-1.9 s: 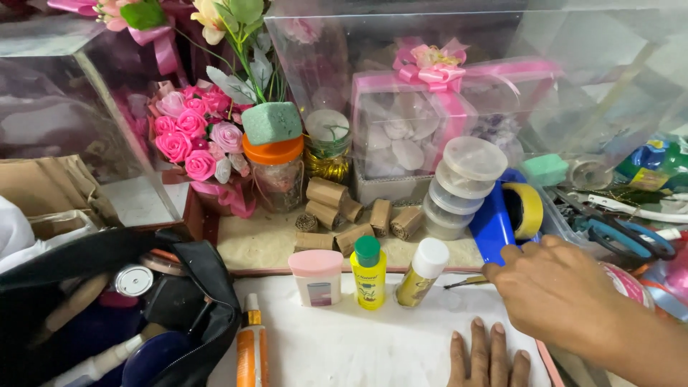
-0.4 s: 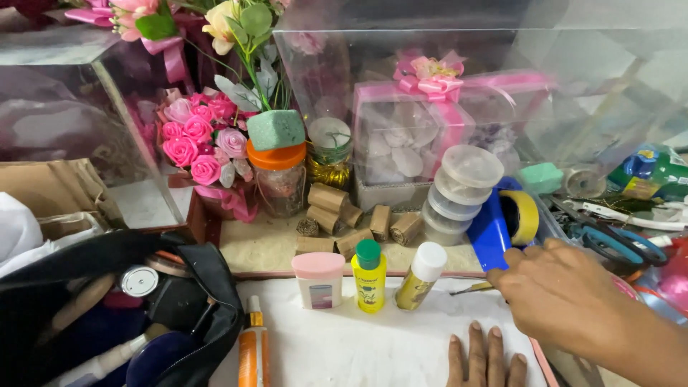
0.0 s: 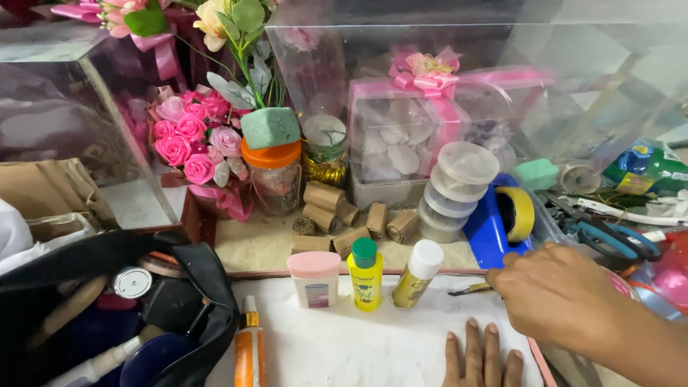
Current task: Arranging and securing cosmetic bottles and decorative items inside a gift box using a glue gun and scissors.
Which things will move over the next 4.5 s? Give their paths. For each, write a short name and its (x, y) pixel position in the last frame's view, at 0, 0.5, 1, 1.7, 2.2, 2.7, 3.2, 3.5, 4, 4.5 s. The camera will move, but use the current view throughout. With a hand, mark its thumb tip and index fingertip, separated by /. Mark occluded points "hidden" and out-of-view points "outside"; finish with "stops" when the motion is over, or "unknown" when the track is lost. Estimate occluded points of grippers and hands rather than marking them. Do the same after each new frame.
yellow craft knife: (479, 287) (502, 302) (509, 324) (507, 321) (504, 324) (500, 310) (497, 311) (493, 314) (485, 304) (489, 311)
left hand: (515, 359)/(514, 353) (524, 373)/(515, 357) (514, 365)/(518, 355) (516, 363)/(517, 359) (515, 368)/(515, 358) (516, 368)/(517, 358) (517, 363)/(516, 360) (518, 359)/(515, 358) (514, 366)/(515, 354) (506, 360)/(505, 362)
right hand: (527, 296)/(506, 291) (550, 324)/(517, 293) (546, 353)/(520, 314) (539, 353)/(506, 291) (536, 353)/(514, 311) (540, 330)/(510, 293) (544, 333)/(506, 290) (545, 353)/(501, 297) (539, 328)/(494, 296) (535, 331)/(493, 300)

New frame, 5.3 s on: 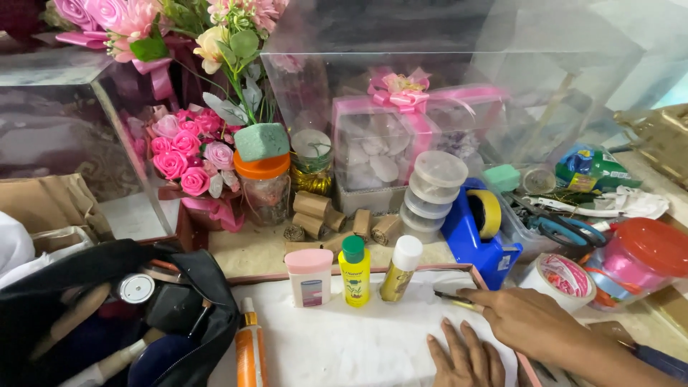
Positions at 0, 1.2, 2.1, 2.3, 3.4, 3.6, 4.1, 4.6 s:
yellow craft knife: (464, 302) (461, 302) (462, 304) (463, 302) (463, 292) (464, 282) (456, 282) (454, 282)
right hand: (485, 308)/(459, 295) (482, 307)/(458, 295) (486, 311)/(459, 298) (486, 307)/(457, 293) (504, 300)/(468, 284) (509, 293)/(471, 268) (496, 291)/(464, 273) (482, 279)/(452, 280)

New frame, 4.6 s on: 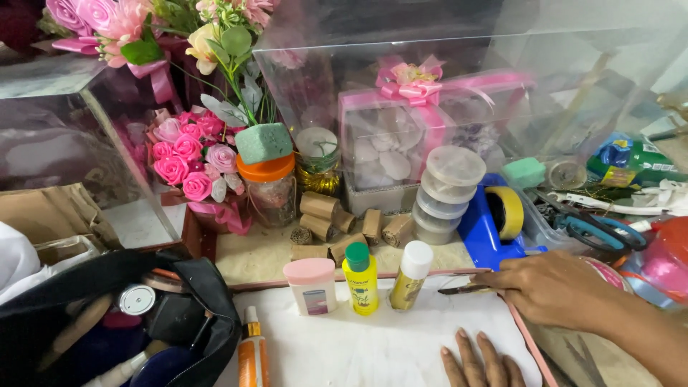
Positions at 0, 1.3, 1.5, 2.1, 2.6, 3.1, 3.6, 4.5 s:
yellow craft knife: (472, 288) (489, 284) (480, 291) (475, 290) (482, 300) (558, 375) (577, 372) (517, 369)
left hand: (497, 357)/(502, 365) (500, 355)/(504, 360) (502, 355)/(504, 361) (503, 356)/(504, 361) (500, 358)/(501, 363) (510, 361)/(510, 362) (504, 340)/(495, 324) (437, 307)/(442, 312)
right hand: (504, 286)/(470, 285) (531, 292)/(493, 270) (518, 301)/(487, 281) (504, 287)/(471, 284) (516, 305)/(480, 296) outside/(564, 366) outside/(588, 367) outside/(518, 365)

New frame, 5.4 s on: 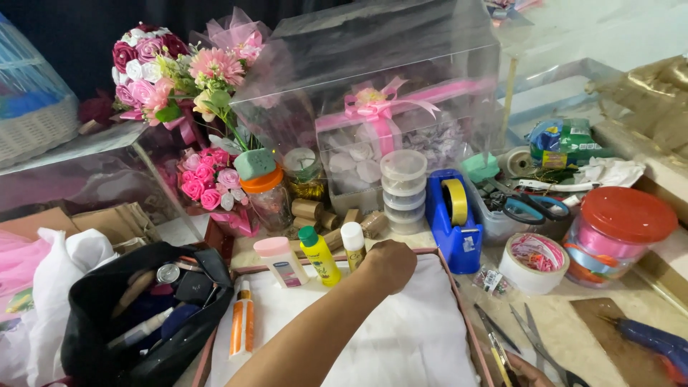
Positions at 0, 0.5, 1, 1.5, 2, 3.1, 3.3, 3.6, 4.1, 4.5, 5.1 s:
yellow craft knife: (498, 355) (501, 361) (502, 360) (501, 359) (498, 355) (492, 356) (492, 355) (493, 354) (530, 348) (525, 345) (544, 351)
left hand: (388, 280)/(393, 276) (391, 283)/(397, 275) (392, 282)/(395, 276) (395, 280)/(391, 278) (388, 281)/(391, 279) (378, 270)/(382, 269) (380, 282)/(382, 285) (388, 281)/(395, 283) (471, 284)/(478, 260) (433, 311)/(429, 304) (381, 275)/(388, 277)
right hand: (505, 383)/(500, 347) (502, 380)/(496, 348) outside/(502, 348) (500, 381)/(500, 347) outside/(501, 346) (496, 381)/(495, 349) (494, 382)/(495, 348) (495, 385)/(499, 350) (526, 380)/(531, 344) (528, 379)/(535, 345) (543, 381)/(538, 353)

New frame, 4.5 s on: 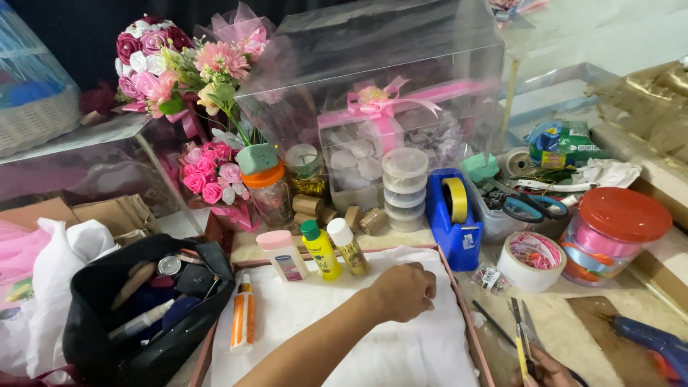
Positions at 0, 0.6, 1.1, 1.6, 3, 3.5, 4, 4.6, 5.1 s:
yellow craft knife: (521, 342) (540, 347) hidden hidden (408, 277) (406, 274) (415, 265) (409, 264) (404, 265)
left hand: (433, 306)/(429, 299) (382, 270)/(389, 272) (406, 280)/(392, 279) (426, 329)/(411, 292) (428, 340)/(417, 296) (427, 342)/(416, 298) stops
right hand: (524, 375)/(530, 342) (539, 376)/(534, 349) unknown

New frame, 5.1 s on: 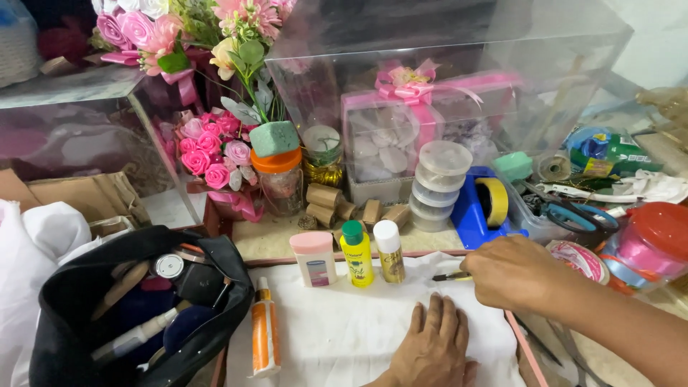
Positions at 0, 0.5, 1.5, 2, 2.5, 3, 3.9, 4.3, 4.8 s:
yellow craft knife: (457, 277) (462, 279) (468, 282) (463, 282) (459, 279) (460, 278) (468, 285) (496, 285) (568, 337)
left hand: (472, 365)/(460, 310) (476, 365)/(461, 310) (473, 364)/(461, 310) (473, 363)/(461, 310) (473, 363)/(460, 310) (472, 364)/(460, 311) (473, 354)/(461, 310) (432, 289)/(432, 279) (424, 283)/(431, 274)
right hand: (498, 279)/(488, 285) (506, 280)/(472, 282) (503, 292)/(475, 276) (496, 294)/(467, 277) (489, 286)/(459, 276) (487, 285)/(461, 275) (506, 290)/(472, 281) (531, 297)/(497, 279) (607, 377)/(584, 332)

